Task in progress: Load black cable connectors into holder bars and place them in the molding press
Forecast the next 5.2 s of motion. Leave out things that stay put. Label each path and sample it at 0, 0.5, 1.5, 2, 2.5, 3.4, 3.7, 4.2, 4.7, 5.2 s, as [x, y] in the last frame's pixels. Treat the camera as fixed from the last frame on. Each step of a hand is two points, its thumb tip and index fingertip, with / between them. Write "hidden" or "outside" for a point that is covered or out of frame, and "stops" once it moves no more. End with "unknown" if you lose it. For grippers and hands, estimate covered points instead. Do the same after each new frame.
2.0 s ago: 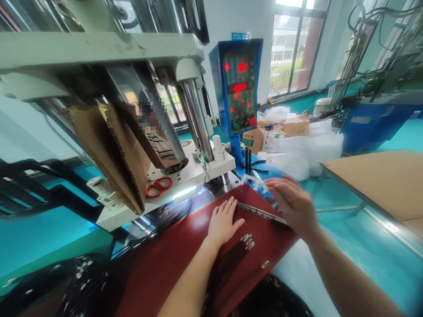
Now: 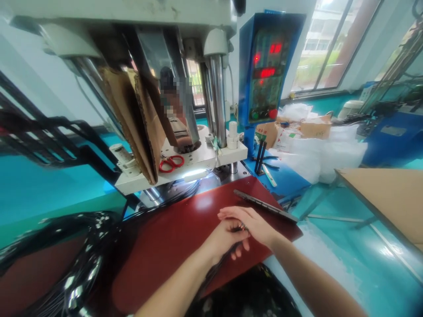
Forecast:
metal holder bar: [264, 205] [259, 205] [232, 204] [237, 208] [234, 208] [233, 210] stops
left hand: [252, 230]/[249, 236] [238, 222]/[234, 226] [237, 224]/[238, 229] [237, 219]/[232, 225] [236, 226]/[234, 230] [238, 218]/[236, 221] [235, 219]/[231, 224] [227, 212]/[225, 217] stops
right hand: [235, 209]/[222, 212] [279, 220]/[276, 221] [241, 215]/[234, 212] [244, 213]/[238, 207] [242, 215]/[236, 209] [240, 215]/[235, 209] [237, 218]/[232, 210] [241, 216]/[236, 210] [242, 216]/[237, 210] [239, 219]/[235, 211]

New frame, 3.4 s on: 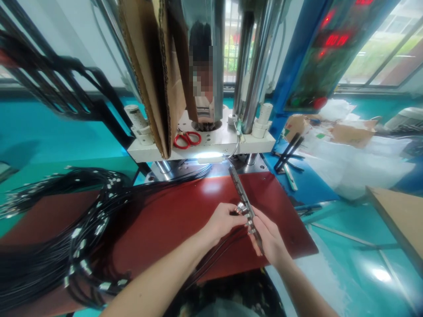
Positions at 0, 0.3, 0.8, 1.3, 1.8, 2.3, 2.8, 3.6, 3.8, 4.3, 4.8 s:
metal holder bar: [246, 208] [242, 209] [246, 207] [248, 207] [244, 208] [246, 207] [244, 208] [243, 209] [241, 209] [240, 209] [238, 211]
left hand: [251, 218]/[247, 220] [247, 218]/[241, 222] [239, 208]/[236, 212] [243, 209]/[240, 217] [241, 210]/[238, 215] [238, 204]/[232, 208] [237, 207]/[233, 209] [231, 199]/[224, 204] [232, 198]/[225, 202] [221, 189]/[219, 197] [225, 193]/[220, 198]

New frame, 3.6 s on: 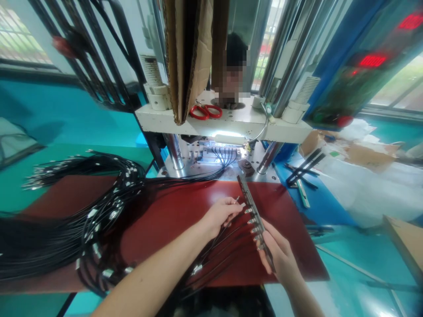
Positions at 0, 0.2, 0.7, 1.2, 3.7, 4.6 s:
metal holder bar: [254, 219] [252, 219] [251, 219] [249, 220] [237, 210] [260, 245]
bunch of black cables with metal connectors: [218, 257] [218, 257] [216, 256] [214, 256] [198, 211] [222, 255]
metal holder bar: [224, 146] [224, 146] [224, 146] [224, 146] [228, 147] [290, 198]
bunch of black cables with metal connectors: [184, 180] [184, 180] [184, 180] [184, 180] [186, 189] [222, 235]
clear plastic molding runner: hidden hidden hidden hidden [224, 147] [260, 203]
left hand: [244, 207]/[235, 211] [244, 206]/[236, 208] [234, 195]/[230, 203] [237, 199]/[232, 204] [228, 197]/[226, 201] [264, 253]/[264, 267]
right hand: [263, 229]/[256, 218] [261, 231]/[254, 219] [260, 230]/[253, 219] [256, 230]/[250, 218] [250, 141]/[247, 146] [314, 200]/[311, 200]

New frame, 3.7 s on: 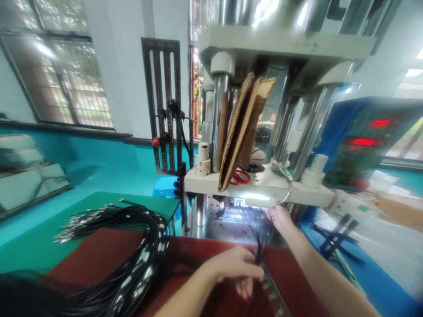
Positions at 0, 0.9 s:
metal holder bar: [274, 293] outside
bunch of black cables with metal connectors: [228, 291] outside
metal holder bar: [254, 209] [337, 281]
bunch of black cables with metal connectors: [221, 260] outside
clear plastic molding runner: [246, 203] [303, 286]
left hand: [262, 272]/[258, 277] outside
right hand: [271, 199]/[269, 204] [365, 285]/[361, 284]

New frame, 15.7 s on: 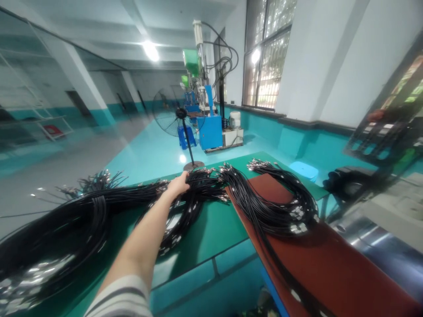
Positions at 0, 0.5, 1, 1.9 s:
bunch of black cables with metal connectors: [185, 187] [192, 184] outside outside
left hand: [186, 185]/[188, 176] [189, 194]/[199, 181] outside unknown

